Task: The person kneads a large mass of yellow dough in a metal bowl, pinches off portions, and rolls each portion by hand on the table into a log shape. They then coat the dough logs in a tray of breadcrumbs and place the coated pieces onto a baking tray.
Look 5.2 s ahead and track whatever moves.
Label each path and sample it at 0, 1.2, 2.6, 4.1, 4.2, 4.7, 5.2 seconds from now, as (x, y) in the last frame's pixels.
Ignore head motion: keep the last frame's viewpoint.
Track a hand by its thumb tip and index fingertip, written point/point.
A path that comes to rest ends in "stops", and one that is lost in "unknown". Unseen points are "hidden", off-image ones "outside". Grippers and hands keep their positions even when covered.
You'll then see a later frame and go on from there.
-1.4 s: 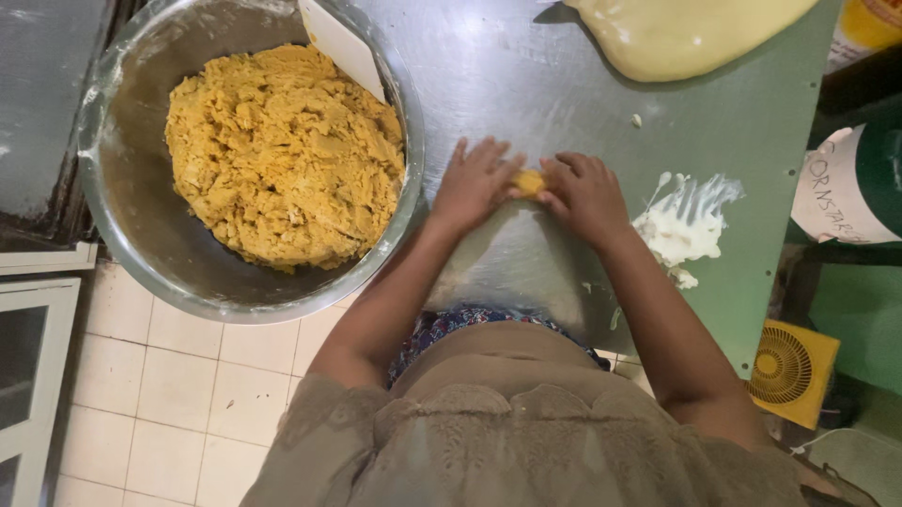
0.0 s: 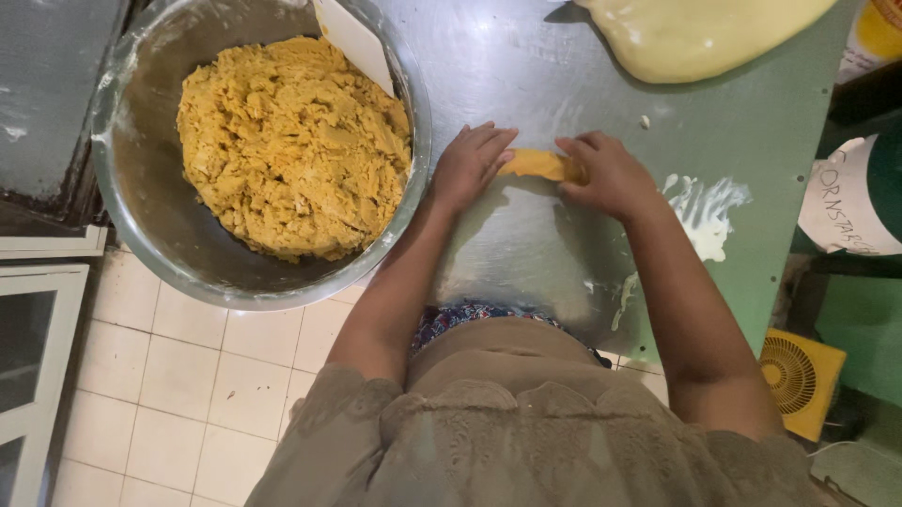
yellow dough log: (536, 165) (562, 132) outside outside stops
left hand: (517, 157)/(523, 123) (552, 171)/(551, 131) (482, 2)/outside (433, 163)/(429, 113) (399, 171)/(397, 131) (268, 240)/(268, 191) (181, 213)/(186, 167)
right hand: (564, 189)/(557, 142) (605, 63)/(573, 74) outside (474, 158)/(454, 133) (457, 172)/(432, 149) (326, 225)/(319, 197) (285, 223)/(292, 201)

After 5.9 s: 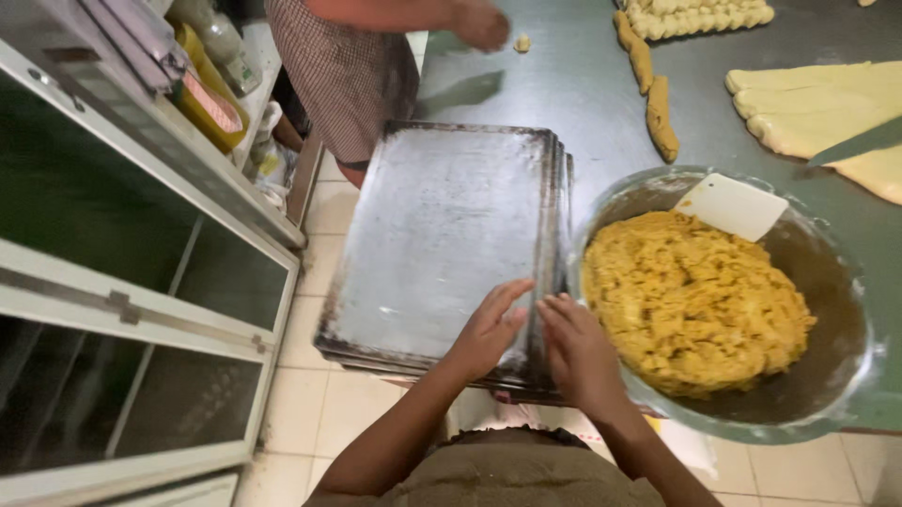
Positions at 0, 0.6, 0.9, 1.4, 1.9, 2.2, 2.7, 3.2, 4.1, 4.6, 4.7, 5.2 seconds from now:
white plastic dough scraper: (733, 207) (733, 207) (733, 207) (733, 207) (733, 207) (733, 207) (733, 207) (733, 207) (733, 207) (733, 207) (716, 206) (679, 231)
left hand: (522, 313)/(530, 285) (458, 334)/(464, 306) (460, 342)/(465, 314) (456, 345)/(460, 317) (467, 343)/(466, 318) (460, 338)/(458, 313) (465, 338)/(464, 314) (467, 342)/(476, 320) (655, 338)/(648, 302) (637, 340)/(635, 293) stops
right hand: (549, 335)/(542, 305) (482, 335)/(489, 306) (476, 334)/(483, 308) (483, 343)/(489, 307) (484, 351)/(491, 312) (480, 350)/(487, 312) (488, 344)/(494, 309) (489, 345)/(494, 312) (713, 352)/(698, 324) (682, 261)/(679, 218) (679, 241)/(688, 193) (696, 239)/(683, 228)

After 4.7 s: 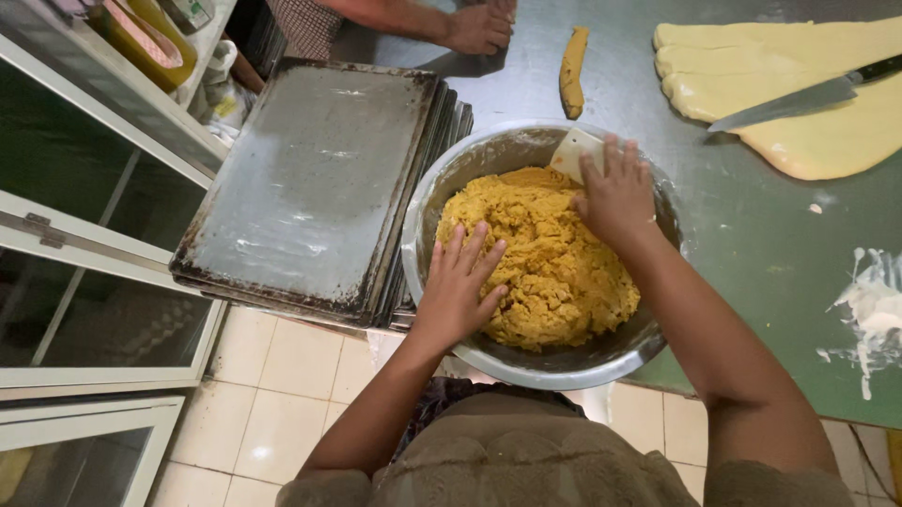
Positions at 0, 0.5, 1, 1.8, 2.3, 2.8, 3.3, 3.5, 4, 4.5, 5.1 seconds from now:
white plastic dough scraper: (589, 159) (557, 184) (539, 179) (497, 191) (476, 204) (465, 211) (461, 210) (468, 222) (475, 212) (544, 196) (620, 185)
right hand: (572, 197)/(582, 148) (589, 196)/(580, 185) (564, 183)/(555, 182) (530, 185)/(510, 185) (499, 195)/(493, 198) (489, 195)/(466, 194) (491, 195)/(480, 198) (497, 215)/(488, 215) (510, 210)/(508, 210) (577, 213)/(574, 210) (631, 200)/(613, 178)

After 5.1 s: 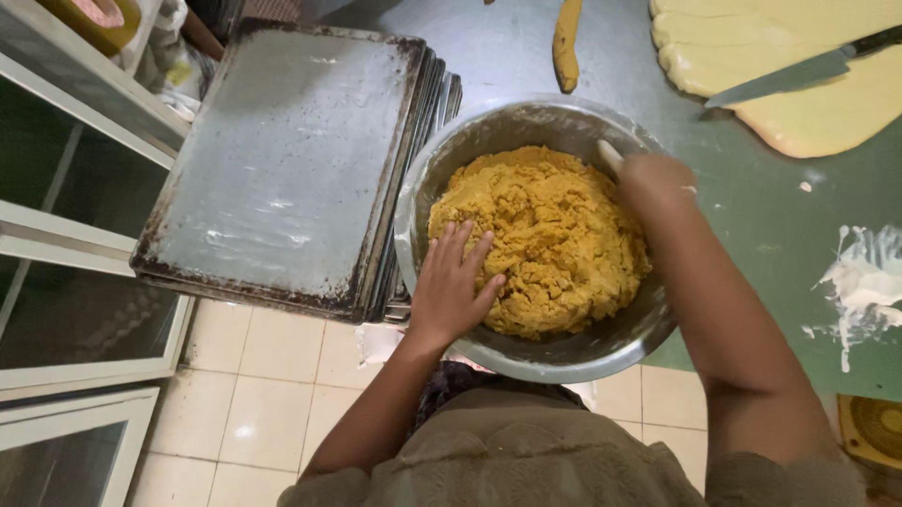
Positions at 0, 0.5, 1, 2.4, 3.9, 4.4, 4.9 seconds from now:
white plastic dough scraper: (616, 162) (608, 175) (616, 198) (635, 210) stops
left hand: (501, 276)/(488, 230) (504, 281)/(492, 231) (499, 278)/(484, 229) (501, 273)/(486, 226) (549, 303)/(522, 291) (505, 280)/(501, 265) (513, 288)/(490, 285)
right hand: (624, 176)/(605, 153) (616, 200)/(620, 202) (621, 195)/(639, 162) (588, 283)/(588, 253) (679, 239)/(636, 220) (589, 291)/(589, 269) (587, 291)/(586, 273)

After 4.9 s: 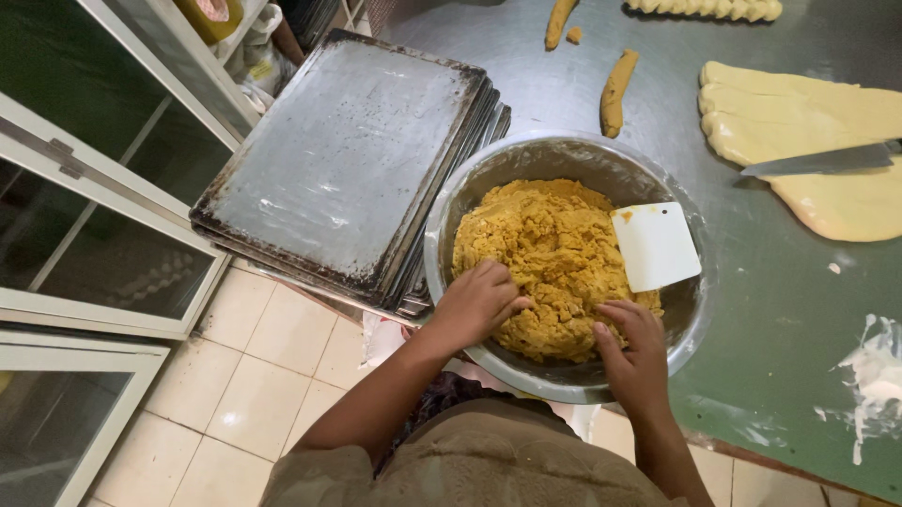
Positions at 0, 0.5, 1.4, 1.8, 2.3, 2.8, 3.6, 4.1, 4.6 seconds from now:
metal bowl of yellow dough: (569, 266) (569, 266) (569, 266) (573, 266) (627, 291) (745, 312) (687, 284) stops
stack of metal baking trays: (345, 163) (345, 163) (345, 163) (345, 163) (345, 163) (345, 163) (345, 163) (360, 164) (371, 165)
left hand: (528, 311)/(506, 305) (525, 333)/(496, 325) (530, 303)/(520, 296) (442, 272)/(420, 224) (495, 305)/(483, 266) (595, 308)/(582, 270) (405, 229)/(398, 180) (283, 151)/(303, 166) (305, 173)/(326, 182)
right hand: (599, 327)/(601, 309) (599, 328)/(600, 312) (647, 339)/(654, 312) (693, 344)/(720, 330) (760, 368)/(787, 360) (886, 394)/(886, 379) (492, 285)/(496, 267) (483, 264)/(491, 267) (472, 254)/(505, 259)

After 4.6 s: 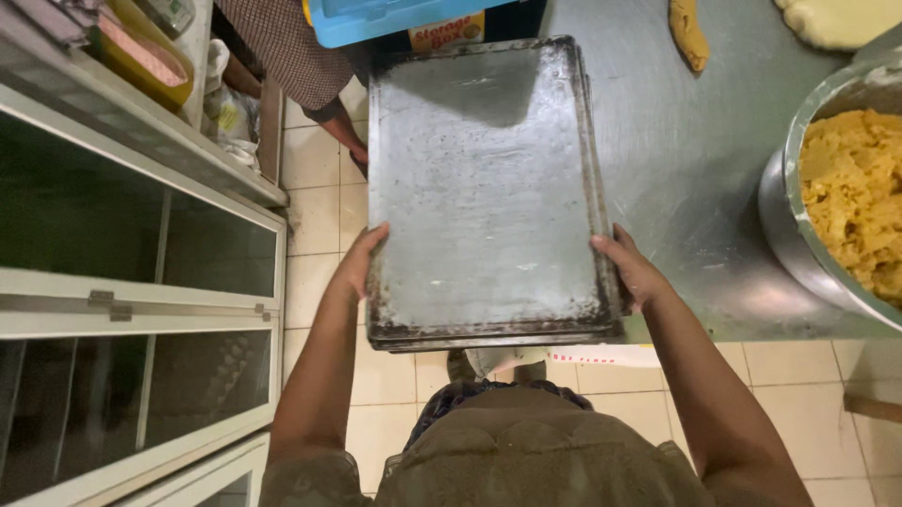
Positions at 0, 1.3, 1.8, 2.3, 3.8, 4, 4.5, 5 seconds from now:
stack of metal baking trays: (488, 193) (550, 380) (550, 380) (550, 380) (511, 221) stops
left hand: (387, 222)/(398, 220) (450, 296)/(433, 276) (517, 364)/(501, 333) (497, 462)/(480, 427) (389, 303)/(376, 283) (418, 300)/(379, 266) (444, 339)/(440, 296) (430, 354)/(436, 318)
right hand: (596, 239)/(610, 228) (794, 288)/(793, 278) (735, 360)/(745, 332) (631, 483)/(638, 450) (630, 265)/(638, 240) (623, 271)/(657, 230) (515, 376)/(532, 327) (778, 426)/(794, 410)

